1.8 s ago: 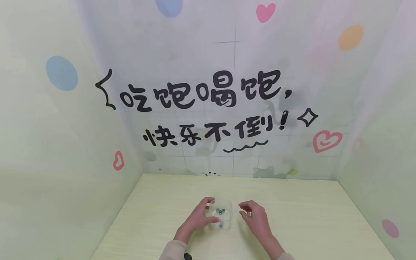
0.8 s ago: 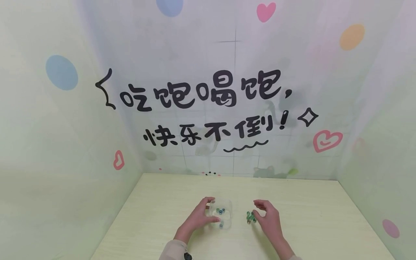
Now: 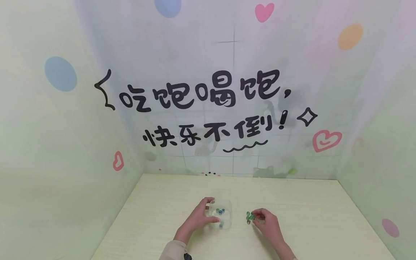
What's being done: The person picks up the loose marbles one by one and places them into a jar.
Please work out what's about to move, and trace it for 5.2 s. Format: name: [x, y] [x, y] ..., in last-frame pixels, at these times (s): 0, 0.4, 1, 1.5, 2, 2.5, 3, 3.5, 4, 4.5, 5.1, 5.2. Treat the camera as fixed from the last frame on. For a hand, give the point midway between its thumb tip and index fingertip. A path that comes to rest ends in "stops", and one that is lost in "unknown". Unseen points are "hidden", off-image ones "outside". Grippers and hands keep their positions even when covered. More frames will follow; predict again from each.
blue glass marble: [255, 221] [255, 221] [255, 221] [254, 221] [254, 220] [252, 217] [250, 214] [245, 212] [238, 211] [232, 214] stops
right hand: [247, 217] [248, 219] [249, 221] [249, 221] [248, 220] [245, 218] [243, 215] [238, 212] [232, 211] [226, 212] stops

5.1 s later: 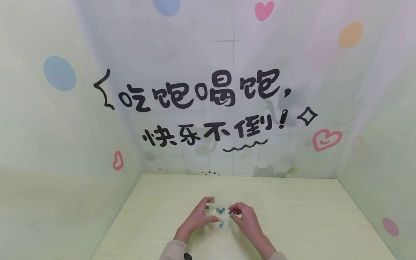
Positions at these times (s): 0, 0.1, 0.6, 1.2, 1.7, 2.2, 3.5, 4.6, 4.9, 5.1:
blue glass marble: [230, 213] [230, 213] [228, 224] stops
brown glass marble: [249, 221] [249, 221] [249, 221] [249, 221] [249, 221] hidden [248, 222] [245, 220] [243, 217] [242, 216]
right hand: [224, 212] [224, 212] [227, 212] [233, 211] [239, 212] [240, 216] [242, 223] [239, 219] [237, 216] [236, 215]

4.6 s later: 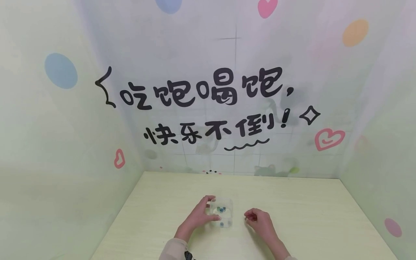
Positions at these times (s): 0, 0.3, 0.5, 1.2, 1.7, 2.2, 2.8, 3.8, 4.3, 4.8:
brown glass marble: [246, 219] [244, 217] [243, 215] [236, 210] [229, 209] hidden hidden hidden hidden hidden
right hand: [239, 218] [238, 215] [237, 214] [229, 210] [224, 209] [236, 207] [251, 208] [250, 214] stops

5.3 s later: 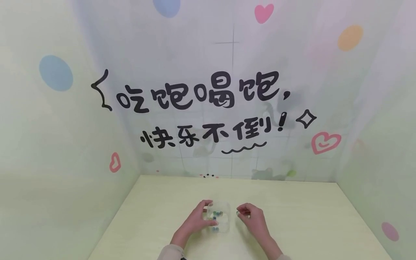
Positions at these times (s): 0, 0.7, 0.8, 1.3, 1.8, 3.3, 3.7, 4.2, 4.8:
green glass marble: [238, 213] [227, 216] [227, 216] [221, 229] [221, 229] [221, 229] [221, 229] [221, 229] hidden
dark blue glass marble: hidden hidden hidden hidden hidden [250, 214] [242, 209] [228, 212] [224, 222]
right hand: [232, 212] [221, 215] [221, 215] [226, 213] [237, 209] [246, 213] [235, 210] [221, 210] [226, 210]

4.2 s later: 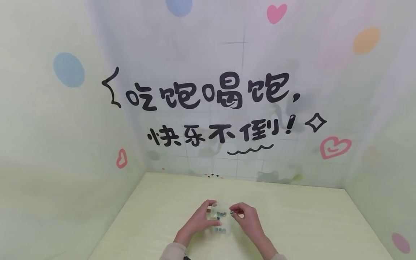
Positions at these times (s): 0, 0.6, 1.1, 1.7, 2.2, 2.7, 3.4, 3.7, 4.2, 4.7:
dark blue glass marble: [232, 213] [228, 223] hidden hidden hidden hidden hidden hidden hidden hidden
green glass marble: hidden hidden hidden [253, 222] [251, 217] [235, 213] [228, 220] hidden hidden hidden
right hand: [225, 211] [230, 211] [245, 217] [248, 221] [246, 216] [229, 212] [224, 213] [233, 212] [241, 217] [242, 222]

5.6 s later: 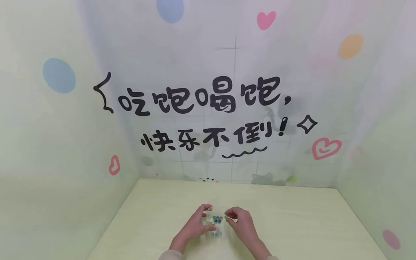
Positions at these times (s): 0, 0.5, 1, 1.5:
right hand: [221, 217] [244, 209] [245, 214] [243, 216]

